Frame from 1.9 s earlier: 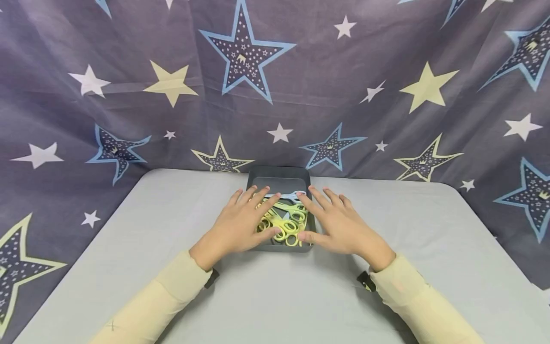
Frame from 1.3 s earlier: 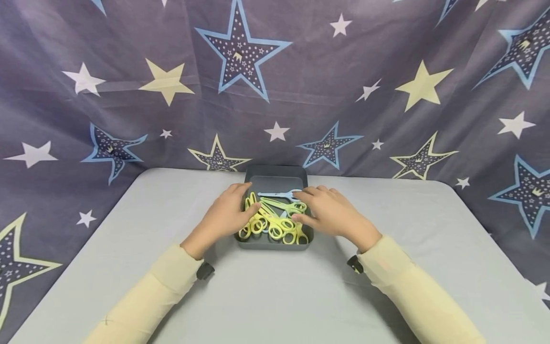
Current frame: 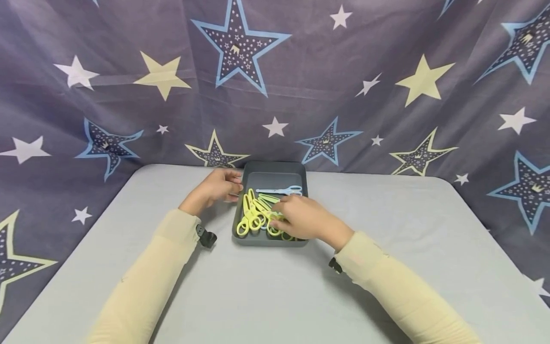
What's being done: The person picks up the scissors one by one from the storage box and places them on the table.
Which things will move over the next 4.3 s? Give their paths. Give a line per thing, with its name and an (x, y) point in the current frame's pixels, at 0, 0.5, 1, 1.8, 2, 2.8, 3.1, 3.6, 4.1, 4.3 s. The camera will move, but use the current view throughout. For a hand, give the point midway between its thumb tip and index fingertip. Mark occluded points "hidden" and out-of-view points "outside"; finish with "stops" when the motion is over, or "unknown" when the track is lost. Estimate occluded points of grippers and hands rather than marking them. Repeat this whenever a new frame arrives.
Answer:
yellow scissors: (272, 219) (272, 218) (271, 218) (270, 218) (271, 218) (275, 208) (281, 198) (306, 189) (327, 184) (334, 183)
right hand: (265, 218) (265, 225) (259, 225) (262, 233) (262, 234) (264, 228) (271, 221) (293, 209) (312, 204) (319, 203)

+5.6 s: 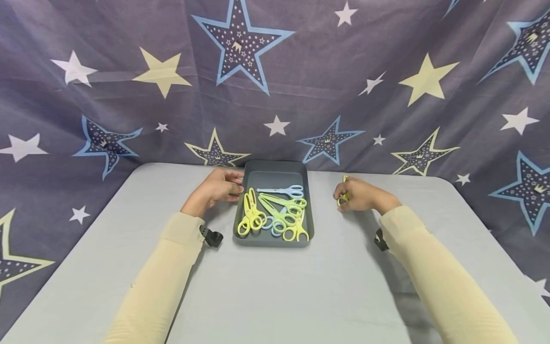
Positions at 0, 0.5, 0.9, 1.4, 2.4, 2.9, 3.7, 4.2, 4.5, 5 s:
yellow scissors: (345, 192) (344, 192) (334, 191) stops
right hand: (330, 205) (330, 205) (322, 204) (320, 204) (277, 205) (269, 221) (269, 226) stops

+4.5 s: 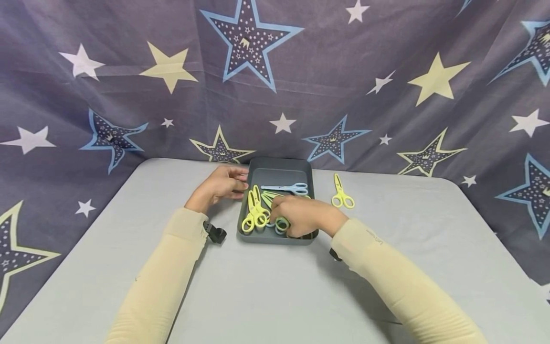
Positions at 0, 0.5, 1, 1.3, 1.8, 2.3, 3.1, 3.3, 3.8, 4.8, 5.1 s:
green scissors: (279, 212) (279, 212) (279, 213) (279, 214) (281, 209) (283, 210) (283, 210) (283, 208) (290, 199) (354, 188) (362, 188)
right hand: (273, 226) (274, 226) (275, 227) (276, 228) (275, 223) (275, 227) (279, 226) (280, 223) (289, 213) (346, 200) (355, 202)

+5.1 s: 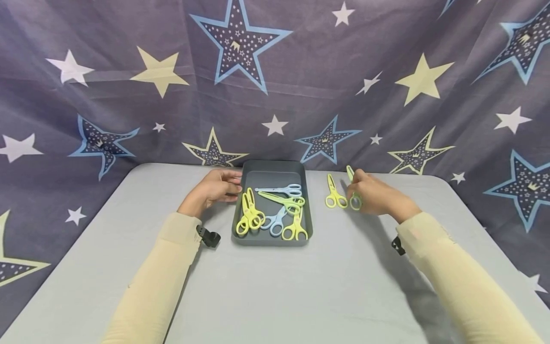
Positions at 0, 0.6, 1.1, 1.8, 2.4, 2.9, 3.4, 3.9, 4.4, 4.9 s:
right hand: (348, 202) (348, 200) (350, 201) (342, 196) (314, 194) (282, 199) (257, 203) (239, 216) (238, 227) (245, 226)

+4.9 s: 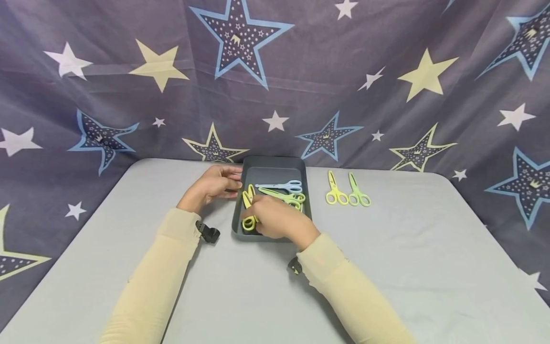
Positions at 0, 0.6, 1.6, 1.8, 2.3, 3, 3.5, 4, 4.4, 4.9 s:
yellow scissors: (250, 210) (262, 207) (260, 206) (261, 206) (263, 206) (264, 207) (265, 207) (266, 205) (269, 200) (280, 188)
right hand: (245, 222) (252, 217) (245, 222) (247, 223) (248, 224) (248, 225) (249, 223) (250, 223) (251, 219) (262, 204)

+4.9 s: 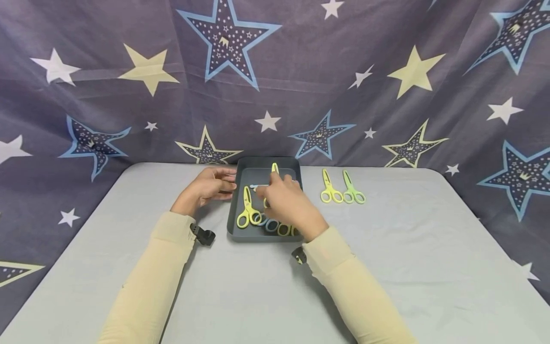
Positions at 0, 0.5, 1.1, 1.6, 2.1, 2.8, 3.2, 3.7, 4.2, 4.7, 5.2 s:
yellow scissors: (274, 188) (293, 177) (327, 176) (358, 178) (369, 183) stops
right hand: (256, 205) (274, 191) (305, 187) (338, 190) (351, 192) (358, 200) (356, 201) (349, 192) (331, 187) (307, 187) (282, 197)

